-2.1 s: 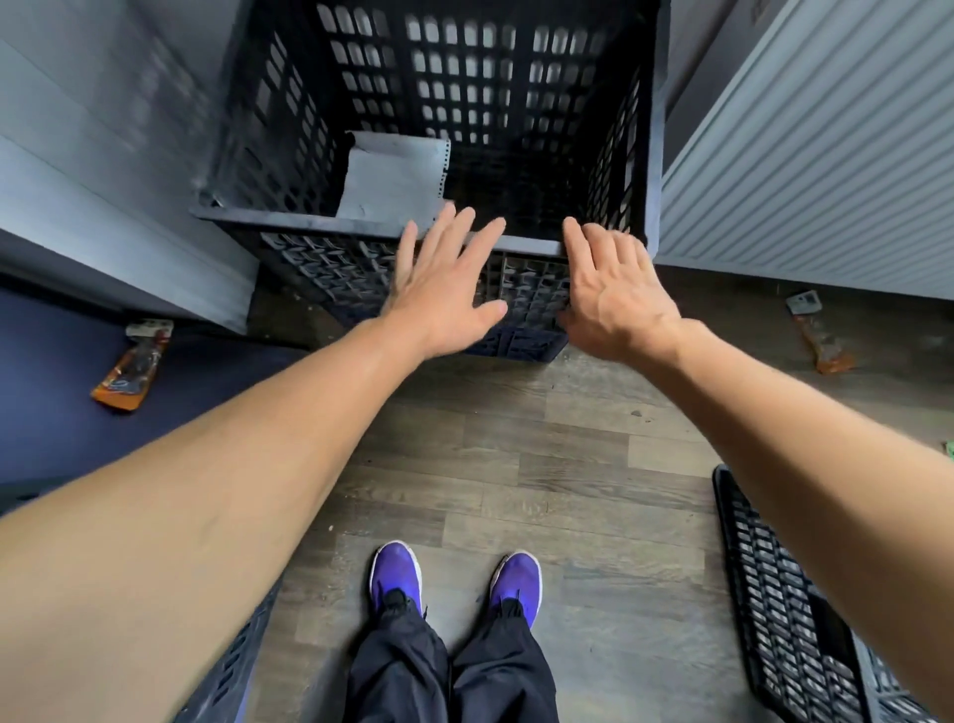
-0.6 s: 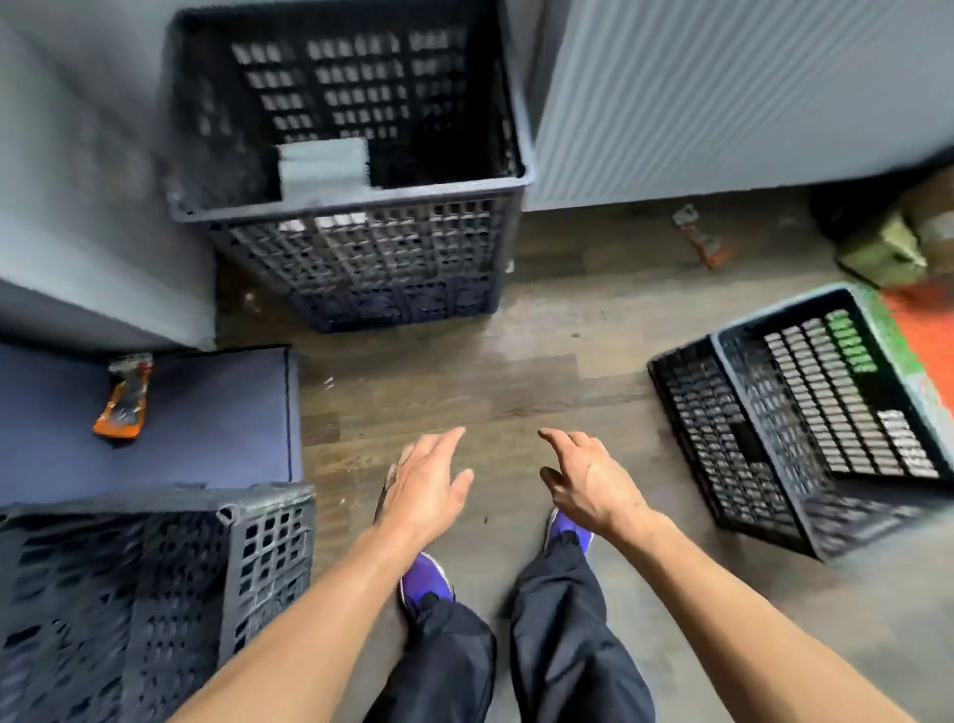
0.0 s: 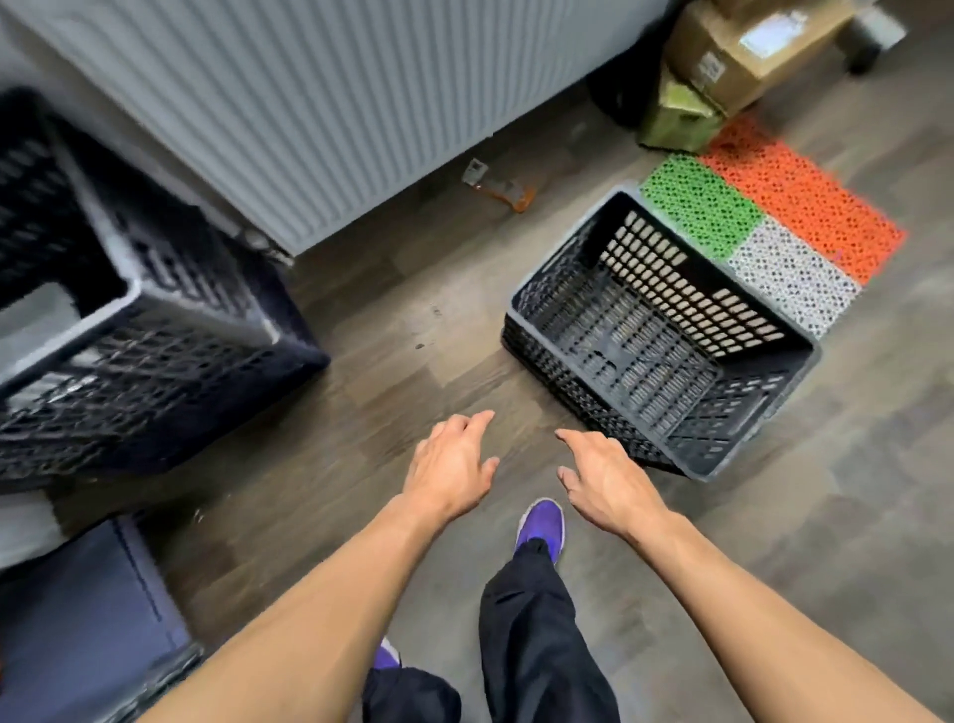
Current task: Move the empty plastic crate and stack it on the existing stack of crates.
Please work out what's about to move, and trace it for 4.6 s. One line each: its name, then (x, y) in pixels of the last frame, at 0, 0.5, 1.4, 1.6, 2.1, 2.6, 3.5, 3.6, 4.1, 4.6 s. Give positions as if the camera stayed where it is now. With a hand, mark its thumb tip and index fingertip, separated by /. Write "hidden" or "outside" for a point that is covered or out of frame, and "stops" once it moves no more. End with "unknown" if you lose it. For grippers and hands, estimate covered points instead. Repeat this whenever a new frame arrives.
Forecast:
black plastic crate with rounded rim: (656, 335) (656, 335) (656, 335) (640, 327) (627, 328) (602, 332) (445, 217) (408, 223) (66, 285) outside
left hand: (495, 455)/(487, 407) (595, 413)/(594, 375) (642, 399)/(595, 423) (636, 417)/(614, 422) (606, 409)/(600, 397) (619, 443)/(598, 431) (552, 448)/(498, 424) (526, 476)/(473, 447) (81, 687)/(94, 598) outside
right hand: (562, 467)/(562, 428) (684, 463)/(685, 437) (707, 457)/(740, 467) (708, 459)/(717, 464) (665, 470)/(671, 454) (708, 493)/(710, 474) (796, 458)/(766, 426) (807, 475)/(754, 434) (607, 539)/(589, 487) outside

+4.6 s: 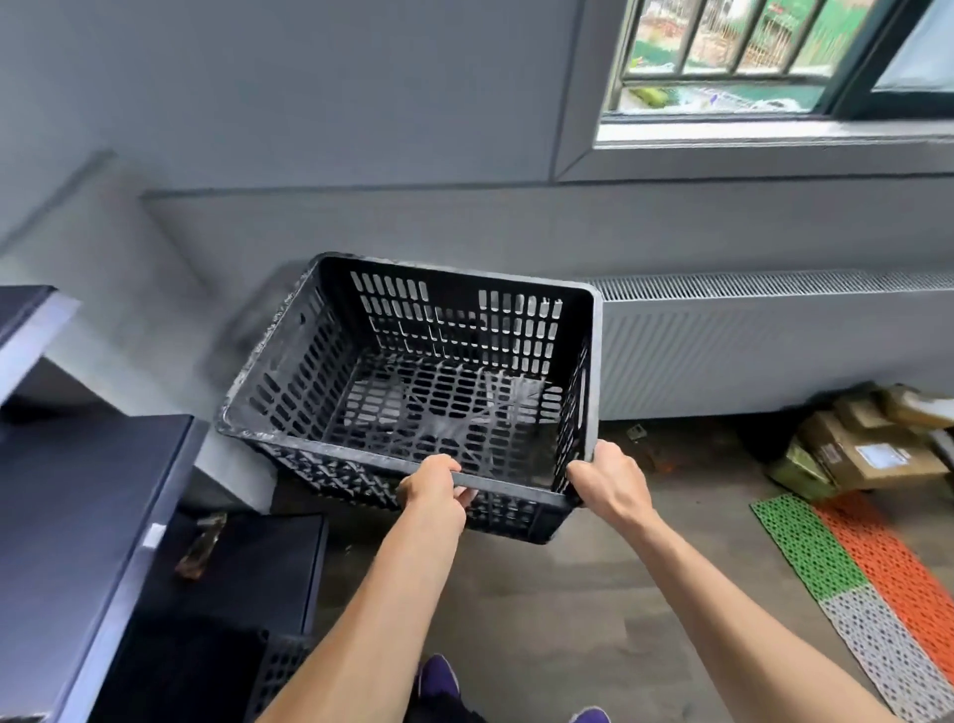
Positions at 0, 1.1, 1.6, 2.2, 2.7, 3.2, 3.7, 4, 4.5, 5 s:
black plastic crate with rounded rim: (429, 395) (387, 318) (385, 318) (385, 323) (384, 322) (382, 319) (383, 317) (380, 305) (383, 317) (387, 321)
left hand: (455, 471)/(435, 467) (417, 352)/(407, 357) (418, 351)/(403, 362) (412, 349)/(401, 367) (395, 338)/(389, 360) (402, 344)/(397, 360) (402, 344)/(394, 356) (404, 340)/(399, 344) (404, 344)/(397, 351) (407, 351)/(398, 361)
right hand: (583, 473)/(587, 477) (497, 329)/(500, 331) (491, 328)/(491, 329) (491, 336)/(492, 336) (488, 328)/(494, 332) (481, 337)/(472, 325) (485, 333)/(477, 328) (493, 332)/(482, 323) (491, 341)/(481, 331) (493, 346)/(483, 336)

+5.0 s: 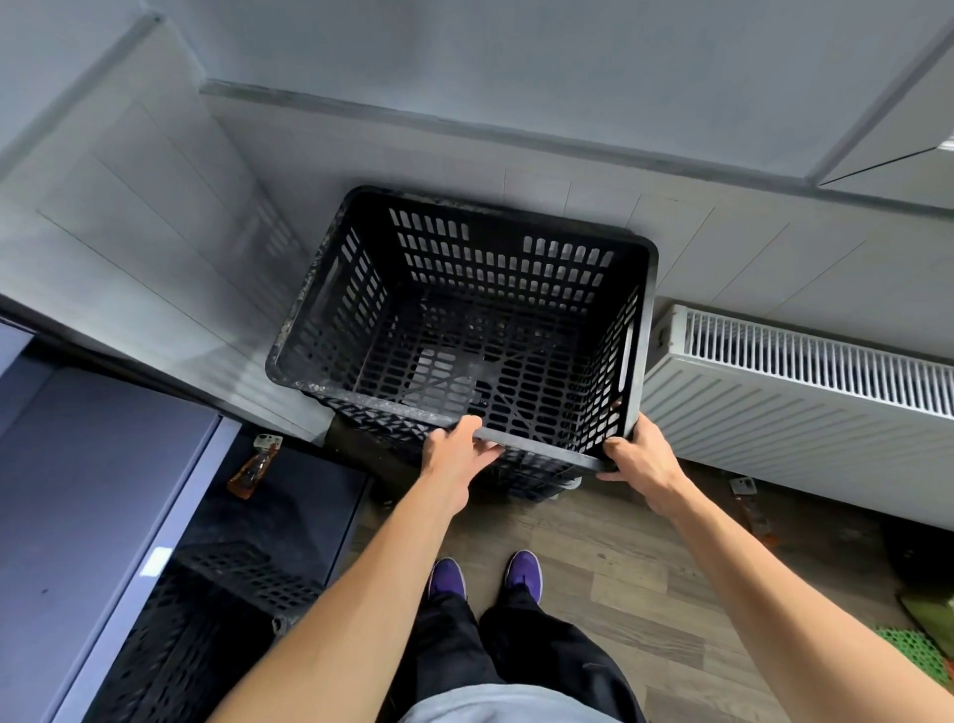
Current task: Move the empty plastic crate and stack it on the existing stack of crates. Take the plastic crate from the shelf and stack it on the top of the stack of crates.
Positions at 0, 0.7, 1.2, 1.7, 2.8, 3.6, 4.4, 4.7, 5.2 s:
black plastic crate with rounded rim: (474, 343) (475, 340) (474, 339) (490, 335) (505, 331) (504, 333) (502, 316) stops
left hand: (485, 427)/(471, 427) (484, 433)/(470, 435) (461, 426)/(382, 423) (417, 431)/(398, 399) (386, 405)/(388, 402) (392, 414)/(385, 413) (371, 428)/(375, 390) (363, 483)/(363, 439) (287, 674)/(275, 626)
right hand: (610, 448)/(600, 420) (607, 457)/(602, 425) (613, 454)/(634, 388) (520, 447)/(518, 432) (484, 438)/(510, 437) (497, 443)/(512, 438) (481, 463)/(503, 431) (466, 492)/(469, 456) (394, 620)/(388, 583)

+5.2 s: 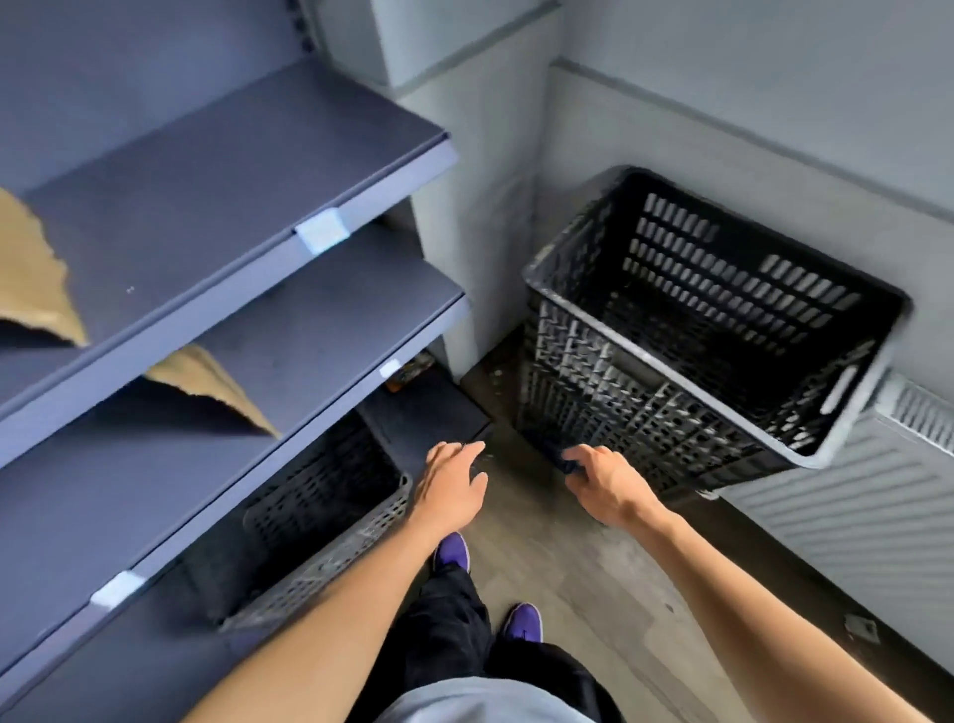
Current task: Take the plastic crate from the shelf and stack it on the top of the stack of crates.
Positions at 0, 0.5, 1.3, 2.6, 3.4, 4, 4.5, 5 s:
black plastic crate with oval emblem: (306, 529) (306, 529) (306, 529) (296, 514) (310, 518) (324, 538) (387, 557) (484, 558)
left hand: (482, 471)/(477, 439) (342, 571)/(338, 539) (304, 610)/(303, 585) (255, 589)/(207, 602) (241, 624)/(219, 632) (227, 639)/(216, 640) (265, 612)/(253, 609) (332, 545)/(328, 537)
right hand: (572, 478)/(566, 456) (456, 547)/(451, 526) (405, 578)/(406, 567) (397, 488)/(429, 470) (415, 508)/(424, 499) (439, 535)/(432, 521) (518, 613)/(510, 610) (624, 701)/(622, 691)

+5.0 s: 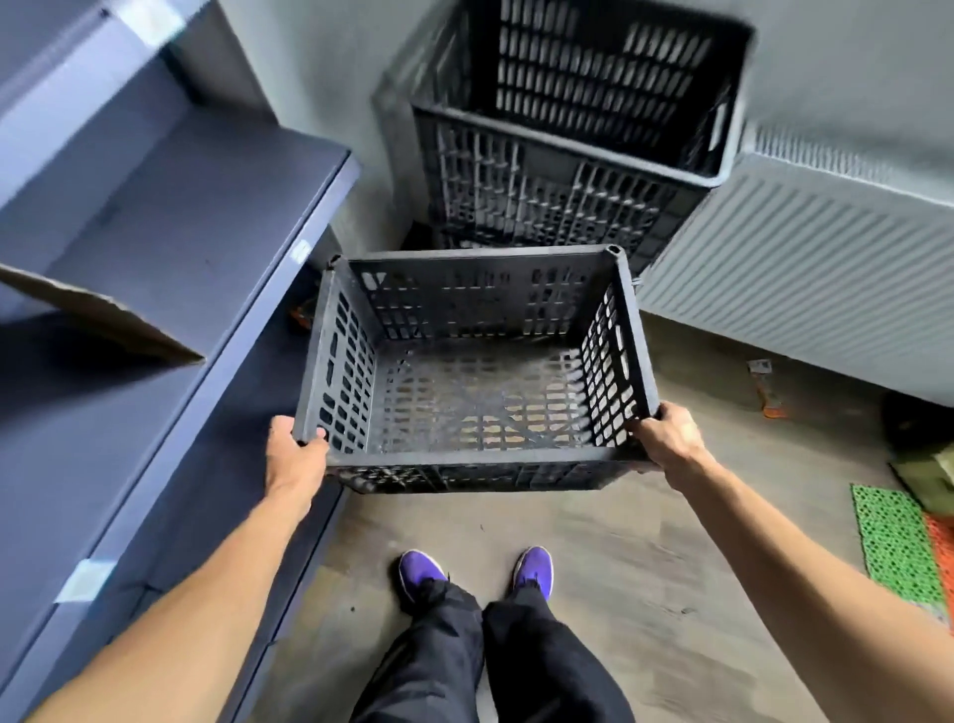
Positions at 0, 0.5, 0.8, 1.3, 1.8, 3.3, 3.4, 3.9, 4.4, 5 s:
black plastic crate with oval emblem: (477, 373) (605, 314) (649, 293) (632, 283) (582, 75) outside outside outside outside outside
left hand: (318, 437)/(311, 433) (345, 331)/(325, 320) (339, 288)/(318, 271) (273, 192)/(256, 151) (188, 16)/outside outside outside outside outside outside
right hand: (636, 431)/(631, 429) (769, 388)/(758, 384) (828, 370)/(799, 367) (952, 371)/(923, 365) outside outside outside outside outside outside

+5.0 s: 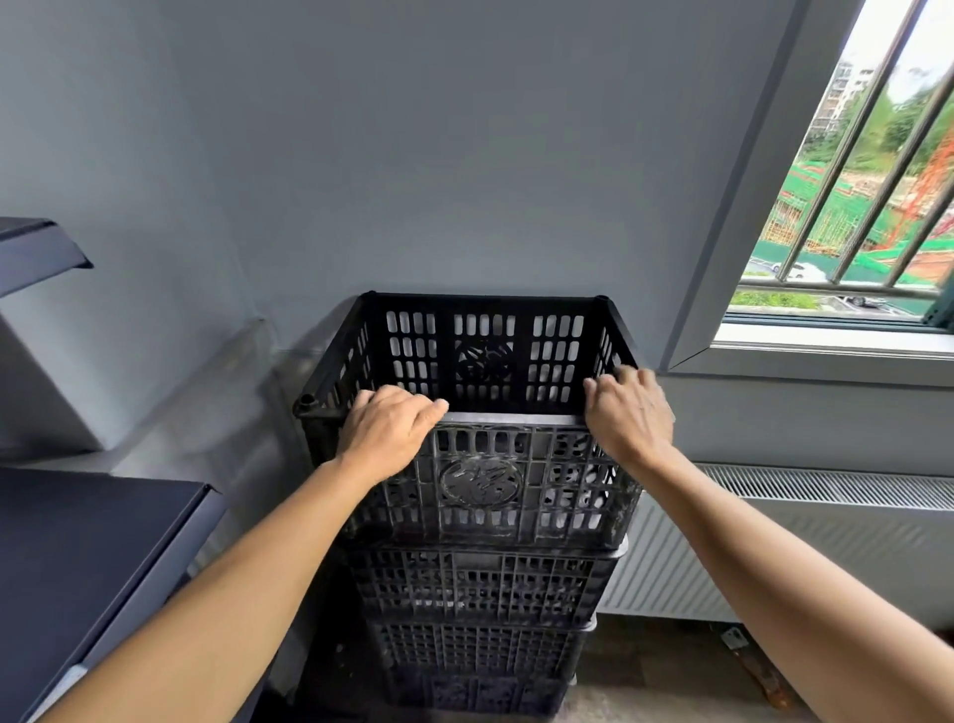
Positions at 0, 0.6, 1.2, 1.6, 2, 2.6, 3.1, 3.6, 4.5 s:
black plastic crate with oval emblem: (477, 420) (485, 419) (486, 423) (497, 442) (499, 445) (488, 420) stops
left hand: (441, 402)/(429, 418) (481, 437)/(472, 414) (473, 430)/(470, 430) (476, 455)/(478, 456) (477, 456)/(481, 455) (463, 422)/(466, 414) (462, 430)/(463, 427) (469, 430)/(465, 425) (432, 436)/(437, 416)
right hand: (590, 377)/(605, 397) (541, 447)/(551, 426) (541, 451)/(552, 435) (554, 478)/(565, 460) (560, 471)/(563, 452) (540, 439)/(543, 412) (542, 445)/(546, 419) stops

